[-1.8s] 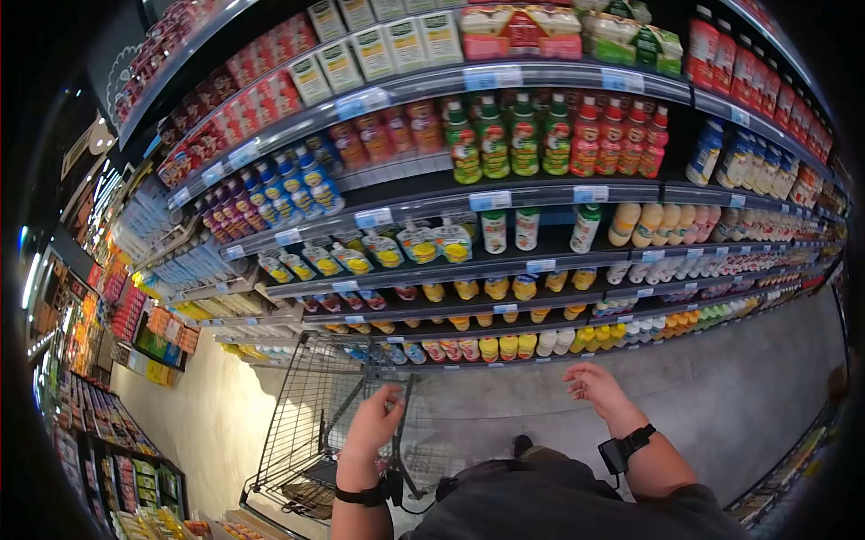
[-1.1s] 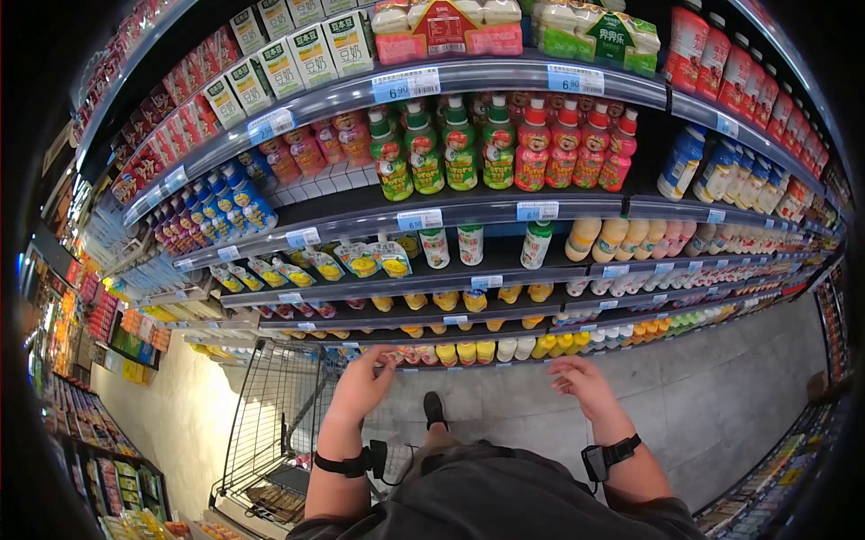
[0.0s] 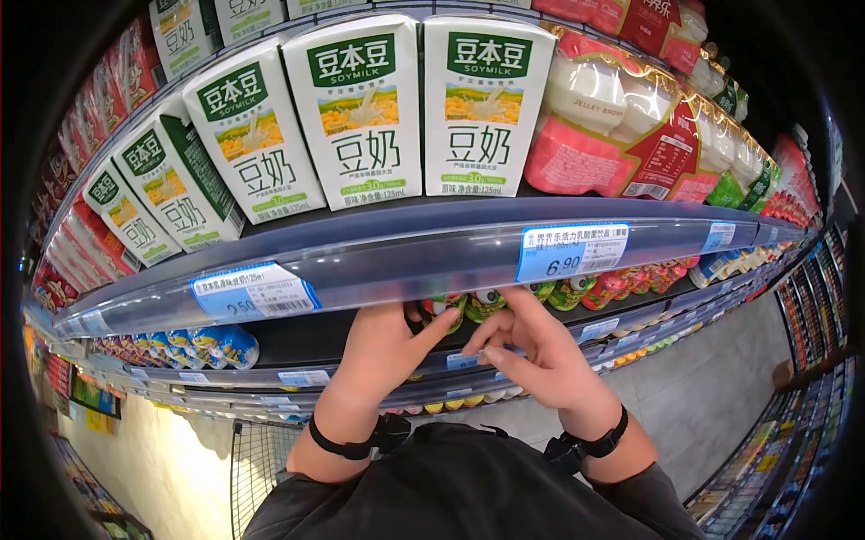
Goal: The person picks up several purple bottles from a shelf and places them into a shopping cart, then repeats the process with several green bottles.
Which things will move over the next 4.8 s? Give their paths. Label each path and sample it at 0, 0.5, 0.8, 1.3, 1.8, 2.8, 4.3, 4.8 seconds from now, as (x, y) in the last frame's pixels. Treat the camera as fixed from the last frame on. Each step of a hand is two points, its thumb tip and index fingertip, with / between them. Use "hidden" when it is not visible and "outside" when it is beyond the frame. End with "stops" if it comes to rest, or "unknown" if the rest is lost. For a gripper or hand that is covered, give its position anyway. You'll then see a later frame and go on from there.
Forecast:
green drink bottle with white cap: (441, 312) (440, 312) (471, 384) (540, 509) outside outside outside (328, 528)
left hand: (452, 318)/(427, 281) (452, 334)/(429, 285) (458, 379)/(466, 351) (554, 524)/(548, 499) outside outside outside (335, 535)/(330, 536)
right hand: (490, 357)/(485, 275) (494, 379)/(473, 311) (522, 442)/(495, 400) (545, 513)/(530, 471) outside/(506, 538) outside (319, 536)/(325, 535) (330, 531)/(337, 531)

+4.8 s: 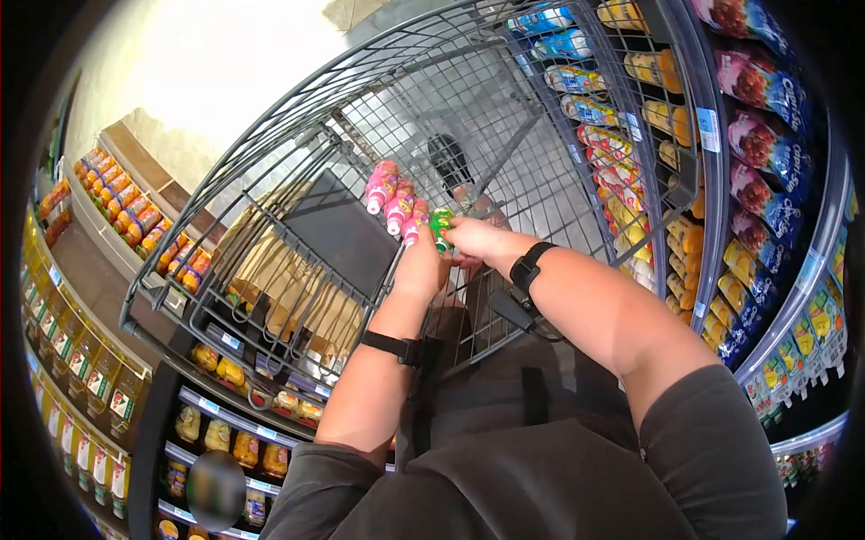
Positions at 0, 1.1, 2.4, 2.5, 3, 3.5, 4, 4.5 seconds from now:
green drink bottle with white cap: (442, 227) (437, 225) (458, 459) (458, 459) hidden hidden hidden hidden
left hand: (448, 254)/(429, 239) (435, 265)/(426, 251) (360, 530)/(353, 520) outside (613, 526)/(626, 516) (684, 479)/(692, 472) (704, 479)/(713, 473) (758, 478)/(767, 477)
right hand: (441, 236)/(437, 232) (438, 242)/(432, 230) (602, 447)/(598, 433) (611, 450)/(608, 437) (636, 456)/(637, 447) (644, 454)/(647, 446) (667, 452)/(672, 445) (719, 478)/(728, 470)

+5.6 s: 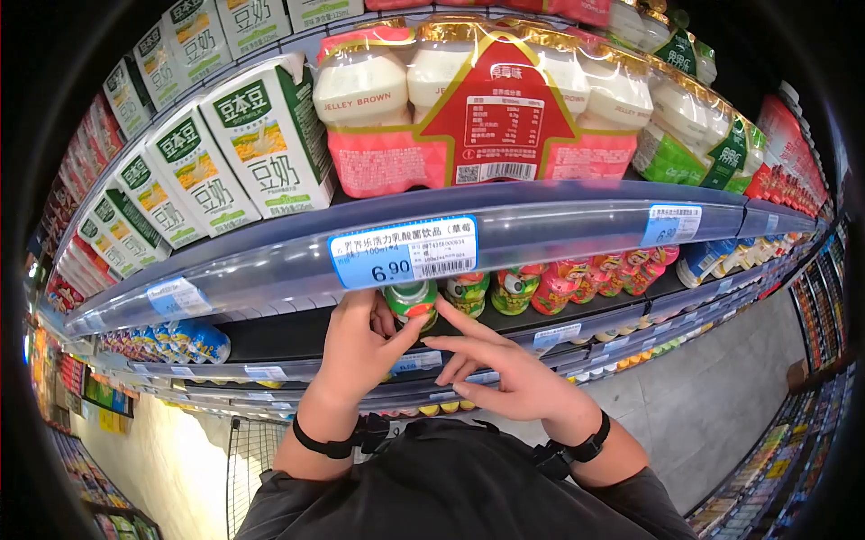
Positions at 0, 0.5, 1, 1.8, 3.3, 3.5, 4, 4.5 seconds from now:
green drink bottle with white cap: (411, 300) (453, 421) (503, 532) outside outside outside (298, 526) (314, 520)
left hand: (421, 320)/(398, 286) (467, 446)/(437, 400) outside/(494, 526) outside outside outside (294, 528)/(292, 533) (312, 525)/(309, 529)
right hand: (464, 387)/(430, 343) (513, 468)/(490, 423) outside/(495, 520) outside outside outside (294, 522)/(299, 525) (311, 523)/(317, 525)

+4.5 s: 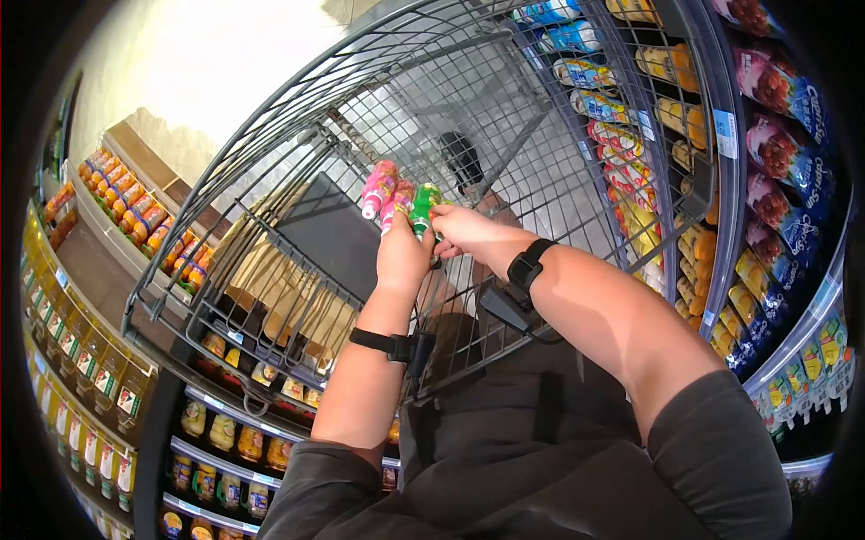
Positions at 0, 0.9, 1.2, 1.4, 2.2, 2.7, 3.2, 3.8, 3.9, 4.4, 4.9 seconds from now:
left hand: (429, 231)/(408, 226) (405, 258)/(391, 247) (335, 379)/(325, 354) (291, 484)/(280, 469) outside (626, 533)/(638, 525) (685, 489)/(694, 480) (736, 497)/(745, 493) (747, 501)/(755, 499) (774, 485)/(784, 479) (768, 489)/(780, 486)
right hand: (429, 223)/(422, 219) (459, 217)/(455, 201) (519, 300)/(496, 271) (543, 391)/(520, 362) (596, 501)/(595, 493) (641, 476)/(644, 469) (658, 468)/(661, 461) (706, 490)/(716, 483) (714, 494)/(728, 485) (745, 500)/(767, 493) (742, 502)/(764, 496)

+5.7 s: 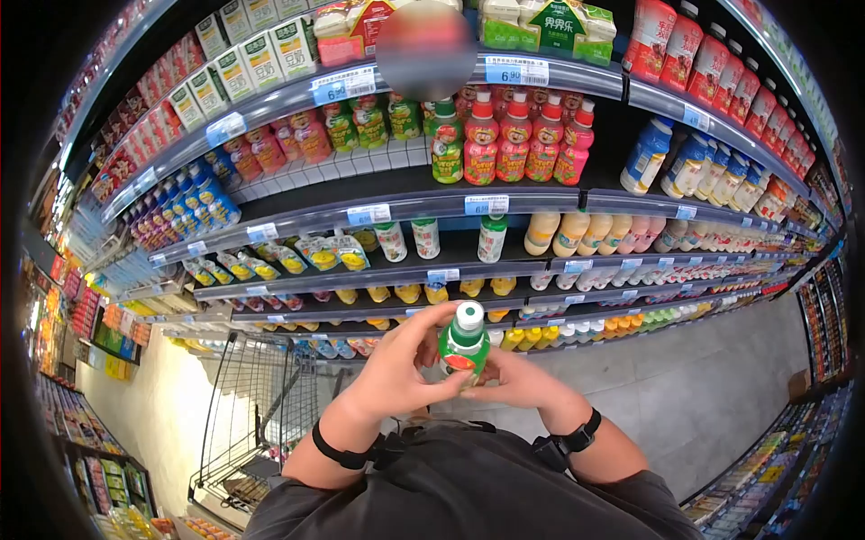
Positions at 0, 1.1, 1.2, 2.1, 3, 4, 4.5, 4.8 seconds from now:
green drink bottle with white cap: (464, 346) (255, 482) (240, 491) (229, 487) (275, 443) stops
left hand: (465, 379)/(454, 305) (227, 499)/(213, 483) (217, 507)/(204, 495) (207, 498)/(205, 498) (263, 441)/(261, 445) (268, 442)/(269, 446) (226, 473)/(226, 472) (212, 520)/(210, 515)
right hand: (464, 394)/(452, 345) (281, 490)/(270, 468) (257, 490)/(253, 476) (224, 471)/(233, 473) (274, 440)/(277, 439) (273, 440)/(277, 441) (255, 428)/(257, 431) (254, 438)/(253, 440)

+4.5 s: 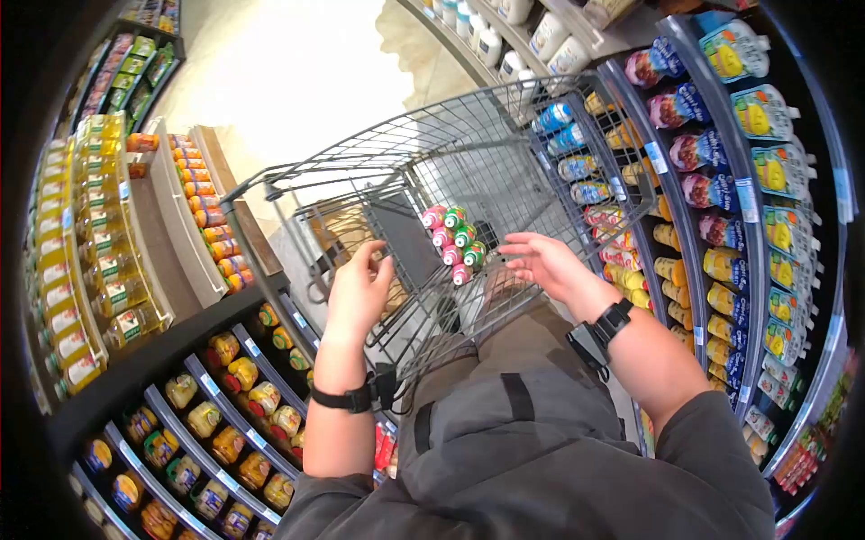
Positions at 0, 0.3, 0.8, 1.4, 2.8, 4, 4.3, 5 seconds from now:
green drink bottle with white cap: (811, 447) (811, 447) (811, 447) (811, 447) (811, 447) (785, 487) (735, 501) (696, 521)
left hand: (389, 262)/(381, 249) (291, 365)/(287, 346) (399, 405)/(400, 378) (666, 454)/(678, 434) unknown
right hand: (523, 247)/(506, 238) (561, 321)/(542, 304) (617, 433)/(612, 417) (655, 482)/(657, 471) (767, 492)/(787, 477) (753, 510)/(773, 500) (715, 506)/(731, 486) (669, 525)/(687, 501)

